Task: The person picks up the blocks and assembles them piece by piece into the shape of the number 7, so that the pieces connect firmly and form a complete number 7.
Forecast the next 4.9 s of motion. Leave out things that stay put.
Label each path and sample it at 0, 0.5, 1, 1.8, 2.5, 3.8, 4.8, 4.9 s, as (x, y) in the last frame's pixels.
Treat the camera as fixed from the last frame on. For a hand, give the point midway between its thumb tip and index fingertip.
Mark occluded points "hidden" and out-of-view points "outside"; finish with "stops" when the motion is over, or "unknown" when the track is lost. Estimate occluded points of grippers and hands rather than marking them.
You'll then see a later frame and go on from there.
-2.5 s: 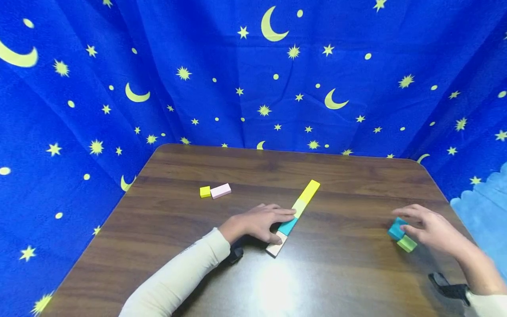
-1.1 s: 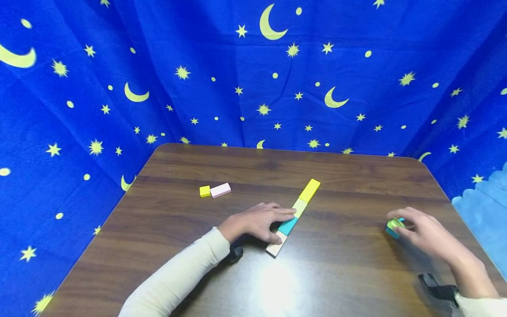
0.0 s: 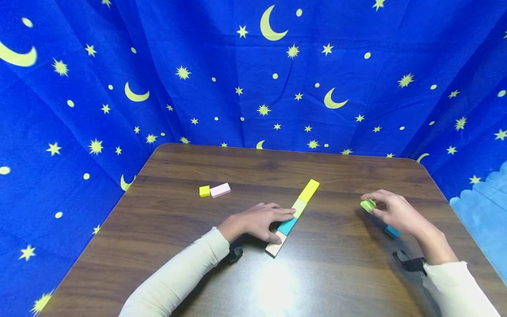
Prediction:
small light green block: (368, 205) (353, 194) (337, 186) (323, 178) (317, 177) stops
right hand: (365, 206) (349, 194) (334, 185) (321, 177) (317, 176) (320, 175) (393, 220) (397, 223)

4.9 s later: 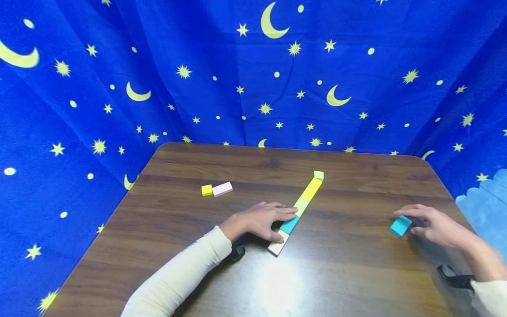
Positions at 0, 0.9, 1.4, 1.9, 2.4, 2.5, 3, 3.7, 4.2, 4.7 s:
teal rectangular block: (400, 225) (399, 226) (390, 219) (387, 215) (353, 184) (347, 178) (314, 163) (298, 170) (299, 172) (302, 173)
right hand: (401, 222) (392, 227) (383, 218) (379, 213) (349, 183) (342, 176) (310, 162) (293, 169) (295, 170) (298, 171)

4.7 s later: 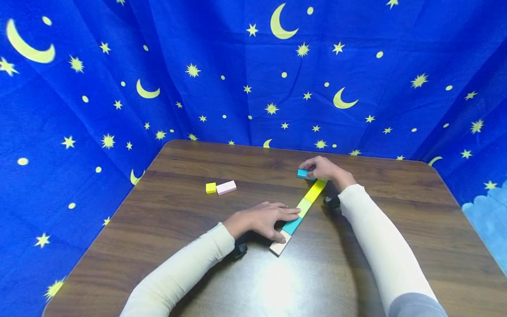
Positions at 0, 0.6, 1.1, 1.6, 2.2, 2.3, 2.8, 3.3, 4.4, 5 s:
left hand: (291, 229) (292, 226) (293, 226) (291, 219) (247, 207) (245, 207) (239, 204) (229, 188) stops
right hand: (302, 172) (303, 173) (304, 172) (308, 169) (322, 177) (319, 177) (314, 178) stops

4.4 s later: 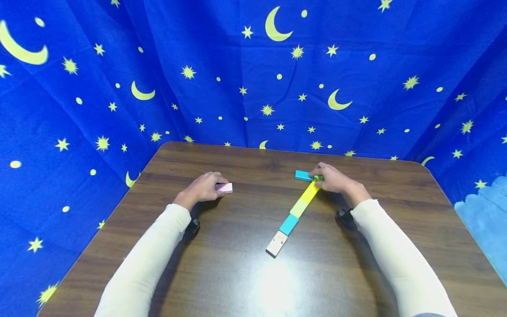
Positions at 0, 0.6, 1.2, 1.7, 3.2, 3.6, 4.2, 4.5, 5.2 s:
pink rectangular block: (224, 188) (226, 187) (256, 181) (271, 176) (288, 174) stops
left hand: (224, 189) (226, 188) (255, 181) (270, 176) (287, 174) (287, 173) (287, 173) (288, 173) (275, 167)

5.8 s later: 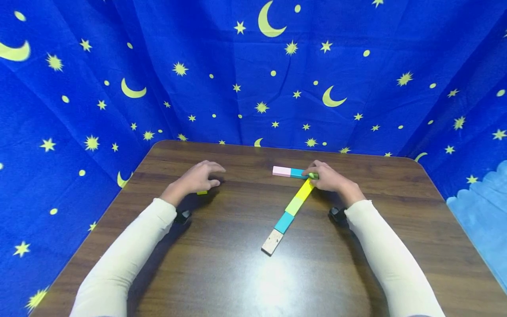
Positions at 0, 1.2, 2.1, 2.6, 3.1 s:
small yellow block: (202, 191) (203, 188) (229, 181) (245, 175) (256, 170)
left hand: (220, 177) (203, 188) (229, 181) (247, 173) (257, 170)

